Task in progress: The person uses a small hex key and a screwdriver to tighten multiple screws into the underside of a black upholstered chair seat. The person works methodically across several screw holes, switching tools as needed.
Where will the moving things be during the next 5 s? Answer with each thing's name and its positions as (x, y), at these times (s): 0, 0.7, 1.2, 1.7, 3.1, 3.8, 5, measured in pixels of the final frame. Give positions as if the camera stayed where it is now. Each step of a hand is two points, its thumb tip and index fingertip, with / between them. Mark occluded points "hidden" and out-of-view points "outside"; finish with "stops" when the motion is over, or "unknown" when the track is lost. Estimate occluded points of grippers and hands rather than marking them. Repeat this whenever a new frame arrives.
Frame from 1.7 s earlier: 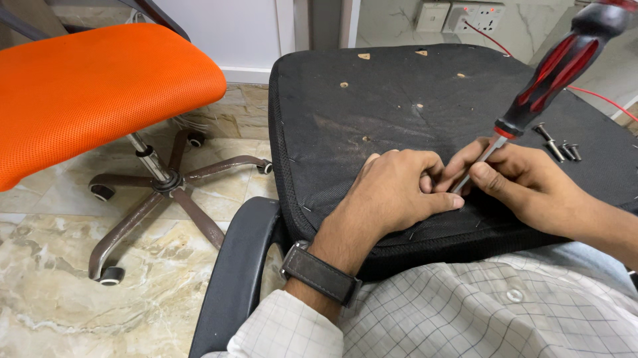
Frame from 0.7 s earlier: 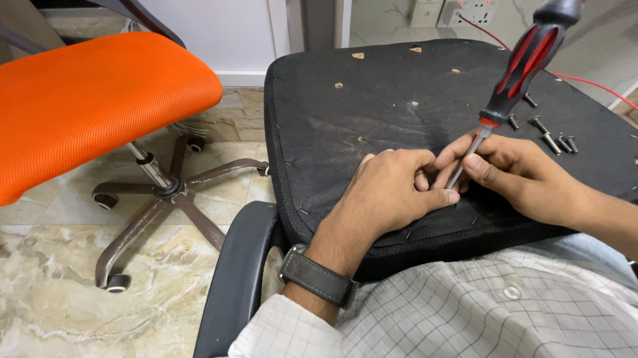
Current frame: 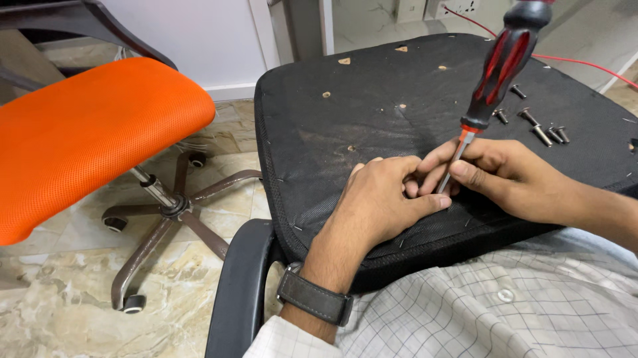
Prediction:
red and black screwdriver: (488, 95) (494, 99) (490, 99) (483, 99) (556, 64) (554, 121) (584, 90)
left hand: (448, 205)/(419, 197) (447, 207)/(422, 195) (448, 205)/(420, 196) (449, 202)/(419, 198) (441, 195)/(432, 191) (526, 224)/(525, 159) (553, 225)/(492, 163)
right hand: (452, 170)/(426, 172) (452, 167)/(429, 180) (453, 171)/(425, 177) (453, 168)/(424, 174) (544, 95)/(553, 78) (538, 144)/(559, 140) (561, 120)/(565, 109)

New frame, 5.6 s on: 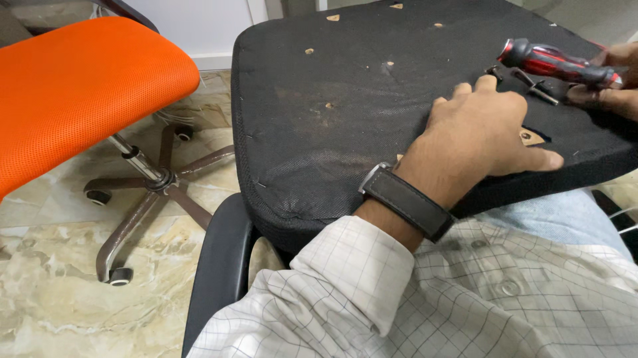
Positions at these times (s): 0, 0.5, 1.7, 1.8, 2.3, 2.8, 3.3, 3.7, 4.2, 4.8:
red and black screwdriver: (581, 72) (561, 102) (554, 130) (559, 128) (556, 133) (562, 107) (620, 47) outside (629, 50) (601, 39)
left hand: (559, 164)/(518, 119) (561, 196)/(536, 133) (560, 200)/(525, 124) (560, 200)/(523, 125) (558, 202)/(529, 131) (545, 153)/(534, 135) (553, 144)/(541, 134) (527, 135)/(523, 120) (536, 141)/(540, 123) (534, 144)/(531, 135)
right hand: (565, 95)/(562, 84) (549, 116)/(547, 99) (547, 142)/(542, 119) (548, 141)/(540, 119) (552, 145)/(555, 132) (542, 134)/(537, 127) (596, 71)/(609, 100) (615, 54)/(610, 100) (602, 68)/(601, 104) (636, 41)/(581, 79)

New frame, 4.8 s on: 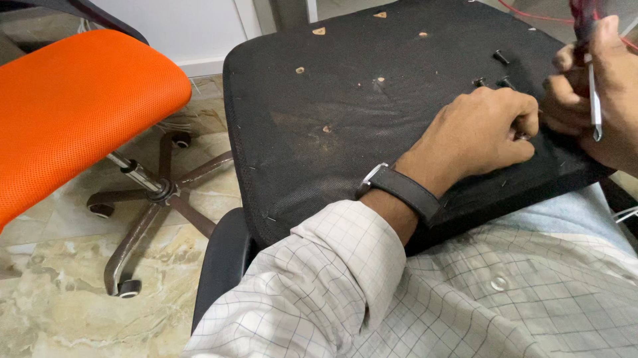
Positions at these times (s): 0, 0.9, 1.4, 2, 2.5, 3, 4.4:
red and black screwdriver: (588, 35) (613, 50) (620, 43) (596, 32) (601, 28) stops
left hand: (525, 146)/(522, 136) (537, 146)/(525, 137) (534, 146)/(509, 142) (534, 149)/(496, 144) (538, 150)/(500, 141) (535, 155)/(502, 145) (526, 153)/(500, 140)
right hand: (623, 36)/(570, 76) (613, 51)/(585, 62) (601, 54)/(573, 66) (555, 90)/(548, 97) (557, 84)/(539, 93) (548, 93)/(554, 97) (561, 86)/(537, 89)

